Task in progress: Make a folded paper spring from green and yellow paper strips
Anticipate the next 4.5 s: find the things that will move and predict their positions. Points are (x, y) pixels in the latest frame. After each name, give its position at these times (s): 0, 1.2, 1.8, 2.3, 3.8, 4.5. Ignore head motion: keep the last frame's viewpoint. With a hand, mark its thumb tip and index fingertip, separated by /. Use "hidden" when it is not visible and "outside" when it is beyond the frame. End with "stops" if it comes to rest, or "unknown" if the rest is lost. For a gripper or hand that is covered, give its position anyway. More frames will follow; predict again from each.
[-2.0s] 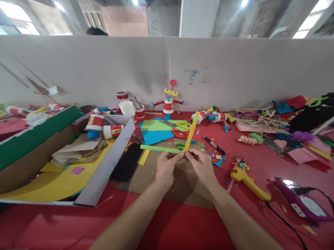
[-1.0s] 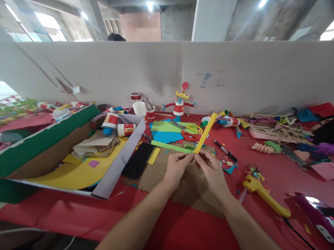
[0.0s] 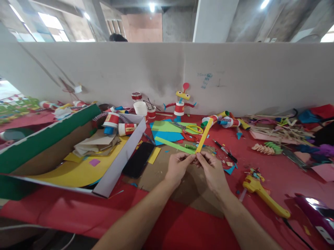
left hand: (196, 154)/(197, 160) (196, 154)/(197, 159) (194, 154)/(194, 159) (195, 155)/(195, 159) (197, 156)/(197, 151) (196, 155)/(195, 151)

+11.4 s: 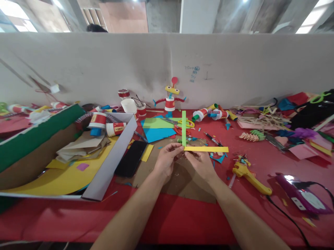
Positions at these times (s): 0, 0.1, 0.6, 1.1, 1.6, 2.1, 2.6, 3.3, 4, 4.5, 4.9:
left hand: (184, 147)/(181, 146) (184, 147)/(182, 145) (186, 147)/(185, 148) (186, 149)/(185, 151) (187, 151)/(185, 153) (186, 147)/(184, 150) (186, 148)/(183, 151) (187, 148)/(186, 150) (184, 147)/(182, 150) (186, 149)/(183, 148) (184, 147)/(180, 146)
right hand: (185, 152)/(182, 149) (186, 150)/(182, 148) (187, 149)/(186, 155) (184, 152)/(182, 149) (184, 152)/(183, 151) (186, 150)/(184, 150) (187, 150)/(184, 150) (188, 149)/(186, 149) (185, 152)/(184, 149) stops

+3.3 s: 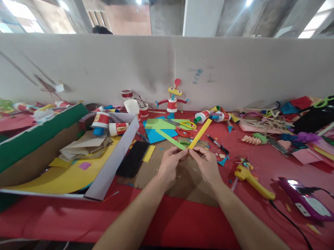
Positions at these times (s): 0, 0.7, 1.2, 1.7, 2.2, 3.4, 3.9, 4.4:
left hand: (190, 149)/(188, 151) (187, 148)/(184, 151) (189, 150)/(185, 149) (187, 148)/(182, 147) (188, 151)/(188, 150) (190, 149)/(190, 149) (190, 150)/(188, 152) (194, 154)/(191, 150)

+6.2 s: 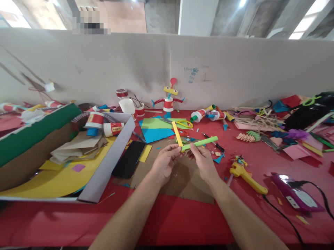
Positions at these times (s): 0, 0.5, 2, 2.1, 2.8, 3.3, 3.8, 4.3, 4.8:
left hand: (182, 148)/(179, 146) (185, 150)/(183, 148) (186, 151)/(183, 151) (186, 152)/(184, 152) (186, 149)/(183, 151) (185, 150)/(184, 149) (184, 152)/(182, 150) (186, 150)/(182, 147) (182, 146)/(180, 145)
right hand: (190, 145)/(186, 153) (190, 145)/(186, 152) (186, 149)/(183, 151) (186, 149)/(183, 151) (187, 148)/(185, 149) (186, 149)/(185, 148) (186, 150)/(185, 149) (186, 151)/(183, 147) (184, 151)/(182, 144)

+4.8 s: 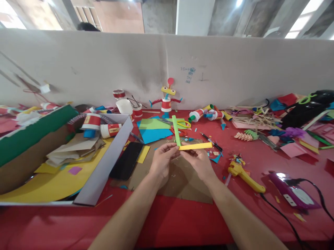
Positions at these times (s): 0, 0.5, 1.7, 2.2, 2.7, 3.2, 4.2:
left hand: (180, 147)/(177, 145) (181, 147)/(180, 146) (181, 150)/(179, 148) (181, 149)/(179, 148) (182, 149)/(180, 149) (181, 150)/(177, 151) (184, 151)/(184, 153)
right hand: (182, 152)/(180, 144) (185, 149)/(181, 150) (183, 151)/(181, 151) (184, 150)/(181, 151) (184, 149)/(181, 152) (183, 151)/(180, 151) (185, 150)/(182, 147)

